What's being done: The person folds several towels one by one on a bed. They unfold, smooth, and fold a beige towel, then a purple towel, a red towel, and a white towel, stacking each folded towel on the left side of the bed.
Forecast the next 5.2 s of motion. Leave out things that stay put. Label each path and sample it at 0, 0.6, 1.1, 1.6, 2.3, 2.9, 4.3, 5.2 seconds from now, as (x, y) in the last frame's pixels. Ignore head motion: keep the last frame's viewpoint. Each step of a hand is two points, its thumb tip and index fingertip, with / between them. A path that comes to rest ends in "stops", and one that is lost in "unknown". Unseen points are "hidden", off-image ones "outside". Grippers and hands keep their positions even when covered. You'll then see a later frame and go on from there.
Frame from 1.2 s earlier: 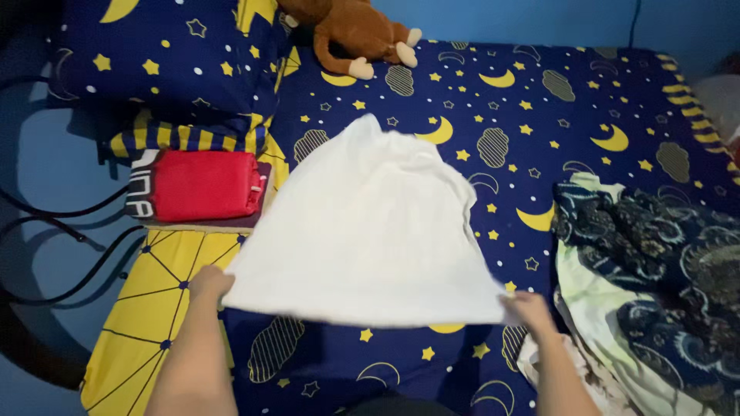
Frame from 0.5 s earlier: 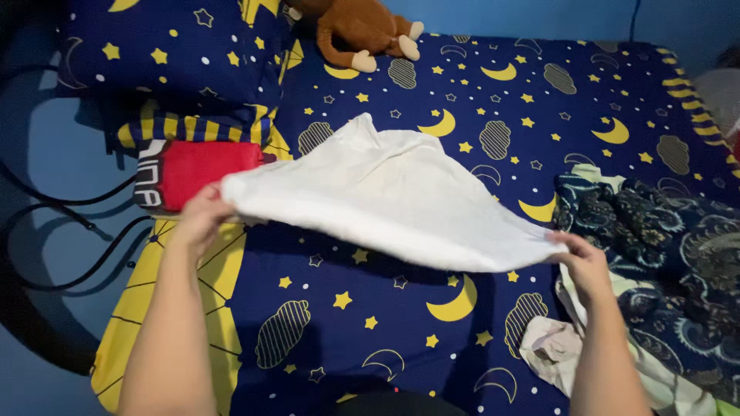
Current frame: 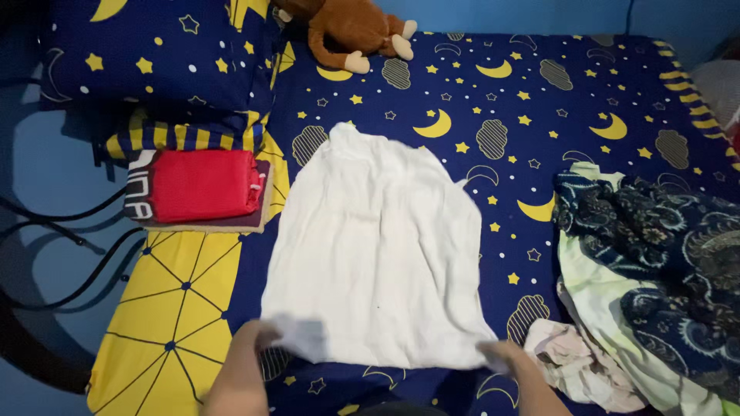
white towel: (376, 254) (429, 49) (396, 187) (396, 196) (378, 216) (372, 218) (364, 257) (376, 242)
left hand: (280, 316)/(268, 321) (204, 5)/outside (263, 245)/(260, 237) (267, 263)/(268, 257) (411, 307)/(411, 259) (391, 298)/(397, 293) (388, 218)/(395, 190) (324, 160)/(354, 150)
right hand: (471, 335)/(472, 345) (709, 25)/outside (528, 253)/(543, 267) (531, 259)/(528, 253) (445, 261)/(443, 267) (403, 311)/(402, 287) (411, 226)/(423, 203) (405, 251)/(422, 218)

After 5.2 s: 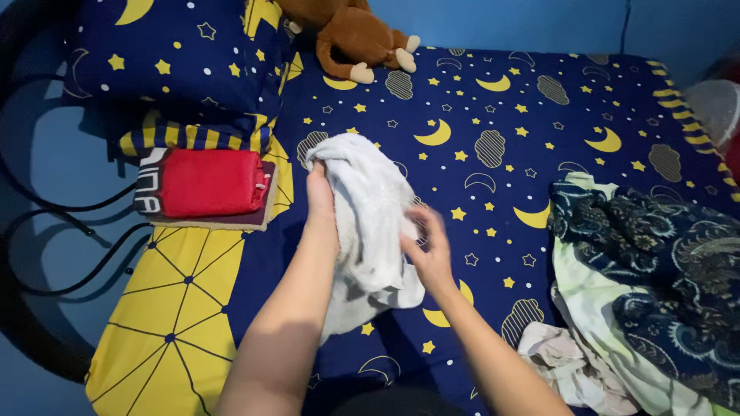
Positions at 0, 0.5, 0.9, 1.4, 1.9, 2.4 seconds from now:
white towel: (368, 231) (381, 226) (367, 263) (377, 266) (371, 270) (374, 273)
left hand: (321, 154)/(349, 146) (363, 167)/(331, 154) (410, 227)/(417, 212) (389, 198)/(398, 195) (405, 204)/(403, 203) (409, 200)/(412, 188)
right hand: (393, 239)/(410, 208) (404, 219)/(389, 212) (421, 207)/(407, 202) (432, 193)/(412, 201) (415, 206)/(405, 202) (411, 219)/(404, 208)

